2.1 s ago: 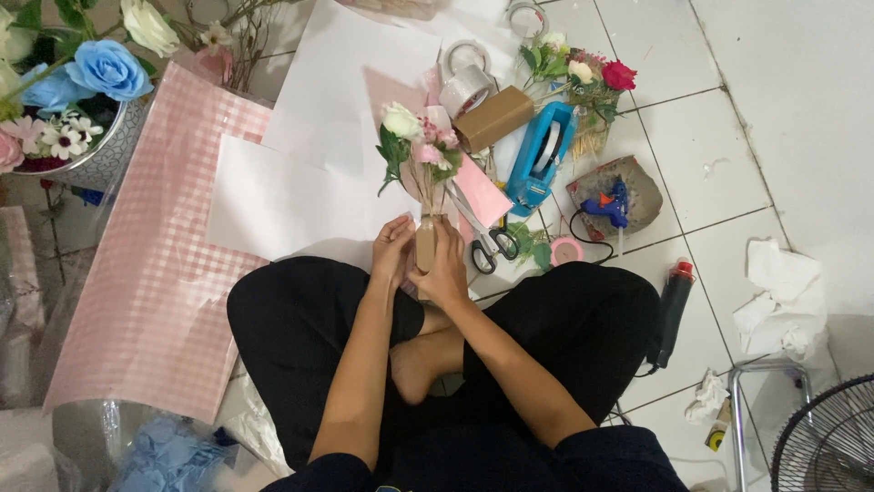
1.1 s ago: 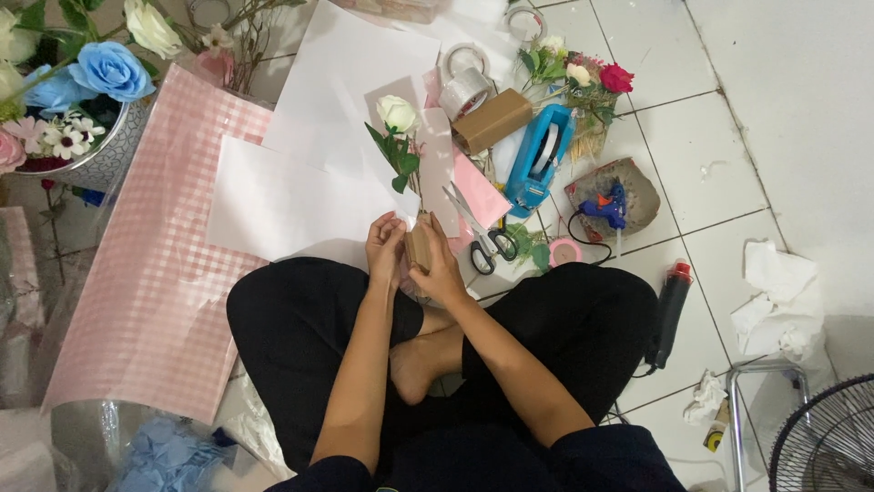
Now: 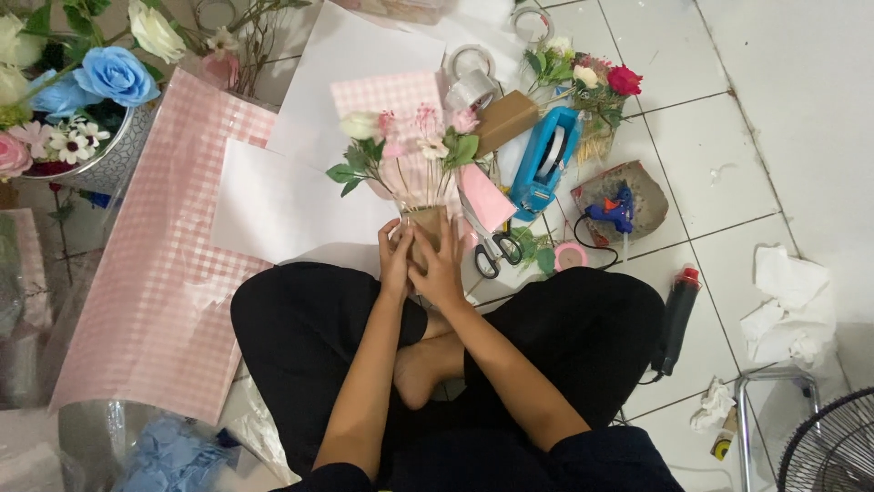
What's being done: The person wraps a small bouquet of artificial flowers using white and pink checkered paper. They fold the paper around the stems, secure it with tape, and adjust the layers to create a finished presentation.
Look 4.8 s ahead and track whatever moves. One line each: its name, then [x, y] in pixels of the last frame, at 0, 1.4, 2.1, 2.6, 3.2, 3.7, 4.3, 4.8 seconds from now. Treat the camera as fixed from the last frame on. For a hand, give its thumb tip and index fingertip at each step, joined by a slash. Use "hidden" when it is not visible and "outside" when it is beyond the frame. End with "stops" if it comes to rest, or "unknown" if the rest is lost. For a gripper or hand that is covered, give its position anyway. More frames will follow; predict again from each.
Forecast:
small artificial flower bouquet with brown base and pink checkered paper: [417, 184] [411, 197] stops
right hand: [407, 264]/[410, 225] [448, 240]/[450, 217] [454, 229]/[443, 213] [442, 226]/[435, 218] [442, 211]/[431, 197] [432, 217]/[434, 212] [441, 220]/[438, 210] [435, 223]/[436, 219]

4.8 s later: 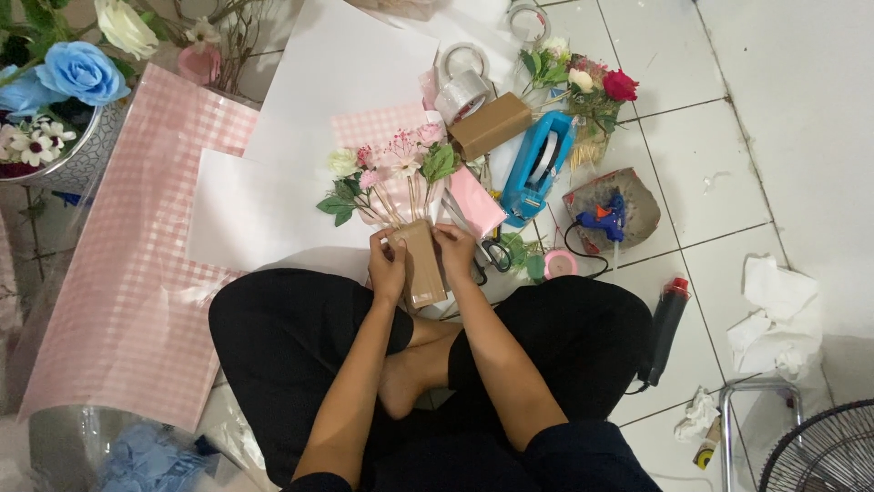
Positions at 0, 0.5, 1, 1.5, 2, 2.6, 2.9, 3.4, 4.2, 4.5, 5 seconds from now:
small artificial flower bouquet with brown base and pink checkered paper: [403, 204] [407, 209] [405, 208] [404, 206] [406, 206] [407, 203] [408, 203] [411, 202] [409, 210] [414, 219] [424, 213]
left hand: [401, 243]/[391, 232] [406, 245]/[388, 243] [403, 246]/[388, 247] [404, 246]/[391, 248] [403, 246]/[393, 249] [408, 244]/[396, 246] [406, 243]/[396, 245] [406, 245]/[395, 246] [410, 248]/[397, 251] [424, 261]/[421, 264] [353, 181]/[350, 167]
right hand: [433, 228]/[434, 224] [438, 232]/[441, 226] [435, 230]/[440, 227] [437, 229]/[440, 226] [438, 230]/[437, 226] [443, 227]/[442, 222] [439, 221]/[442, 223] [440, 225]/[441, 223] [436, 227]/[436, 228] [432, 243]/[448, 224] [450, 236]/[459, 224]

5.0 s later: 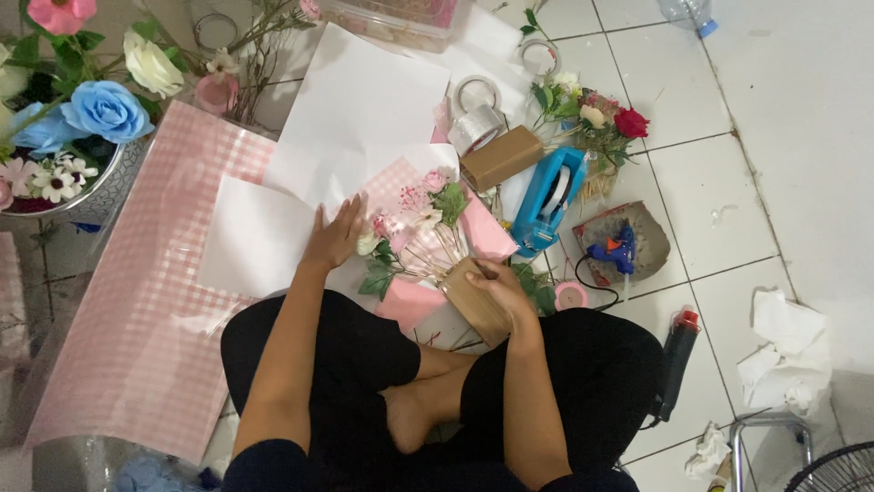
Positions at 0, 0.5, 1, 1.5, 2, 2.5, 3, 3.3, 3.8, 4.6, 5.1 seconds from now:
small artificial flower bouquet with brown base and pink checkered paper: [436, 249] [437, 248] [425, 230] [412, 232] [404, 230] [404, 233] [417, 221] [417, 223] [393, 234] [402, 235] [404, 232]
left hand: [365, 217]/[362, 201] [357, 212]/[362, 197] [389, 267]/[385, 252] [393, 260]/[388, 257] [401, 268]/[392, 269] [404, 273]/[391, 274] [415, 268]/[388, 263] [417, 270]/[389, 258] [413, 263]/[392, 262] [425, 265]/[400, 263] [427, 263]/[401, 260]
right hand: [463, 274]/[471, 260] [462, 273]/[471, 261] [448, 255]/[458, 242] [426, 261]/[442, 246] [419, 264]/[434, 252] [416, 268]/[432, 255] [422, 279]/[440, 253] [423, 283]/[440, 254] [409, 291]/[414, 264] [437, 287]/[437, 271] [451, 276]/[446, 263]

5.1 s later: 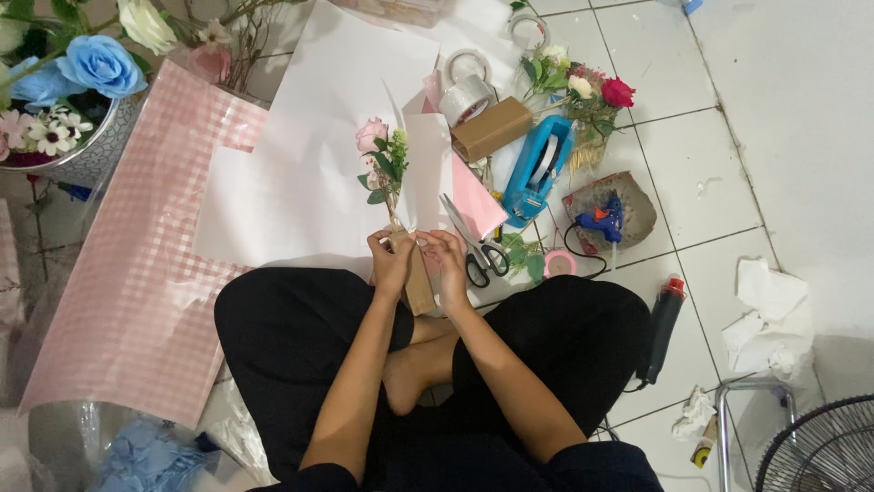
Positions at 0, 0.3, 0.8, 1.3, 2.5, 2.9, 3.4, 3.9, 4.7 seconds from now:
strip of clear tape: hidden hidden hidden [534, 213] [407, 234] [402, 238] [420, 240] stops
right hand: [438, 244]/[433, 232] [445, 238]/[441, 228] [538, 181]/[557, 174] [533, 213]/[534, 216] [418, 236]/[424, 245] [419, 235]/[417, 243] [435, 233]/[433, 236] [433, 231]/[435, 233] [432, 233]/[428, 229]

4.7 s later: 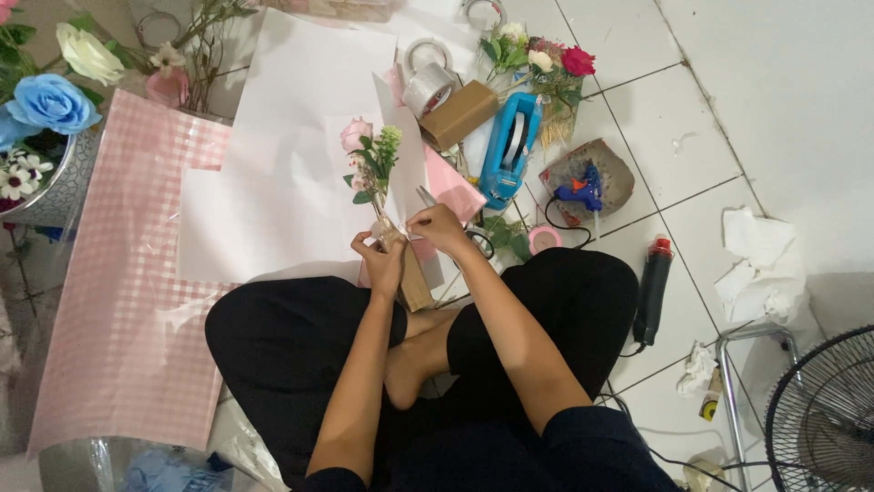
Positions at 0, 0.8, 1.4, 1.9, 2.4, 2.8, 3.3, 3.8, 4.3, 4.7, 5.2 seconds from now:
small artificial flower bouquet with brown base and pink checkered paper: [382, 205] [380, 202] [388, 196] [388, 197] [384, 198] [379, 200] [378, 199] [377, 201] [373, 201] [374, 199] [409, 173]
left hand: [404, 238]/[371, 235] [401, 235]/[376, 233] [412, 248]/[389, 223] [415, 246]/[399, 225] [414, 245]/[392, 227] [409, 245]/[382, 229] [408, 245]/[379, 231] [408, 245]/[379, 232] [404, 243]/[378, 233] [379, 246]/[373, 234] [392, 243]/[392, 231]
right hand: [410, 228]/[407, 225] [411, 222]/[409, 217] [408, 224]/[407, 222] [406, 226]/[402, 222] [407, 225]/[409, 220] [403, 222]/[416, 217] [412, 217]/[417, 215] [410, 216]/[418, 216] [415, 220]/[413, 216] [406, 235]/[409, 211] [411, 233]/[422, 211]

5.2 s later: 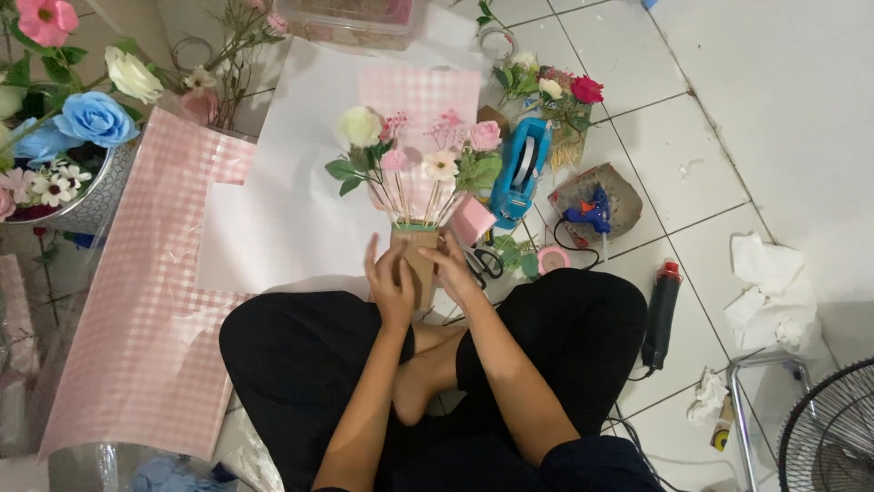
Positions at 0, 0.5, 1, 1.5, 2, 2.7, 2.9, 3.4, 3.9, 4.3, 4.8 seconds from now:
small artificial flower bouquet with brown base and pink checkered paper: [418, 191] [388, 219] [387, 216] [387, 223] [389, 216] [382, 220] [384, 221] [377, 217] [376, 190] [475, 103] [479, 119]
left hand: [400, 257]/[400, 246] [385, 259]/[368, 251] [386, 256]/[370, 252] [384, 253]/[373, 245] [395, 264]/[387, 252] [383, 260]/[374, 251] [382, 261]/[371, 249] [396, 263]/[383, 257] [395, 259]/[390, 246] [366, 257]/[360, 245] [372, 255]/[376, 244]
right hand: [418, 248]/[429, 227] [401, 246]/[413, 239] [403, 244]/[413, 231] [411, 252]/[417, 236] [405, 260]/[421, 225] [398, 274]/[412, 227] [405, 275]/[418, 233] [408, 271]/[414, 233] [432, 264]/[451, 247] [482, 189]/[488, 183] [465, 220]/[500, 209]

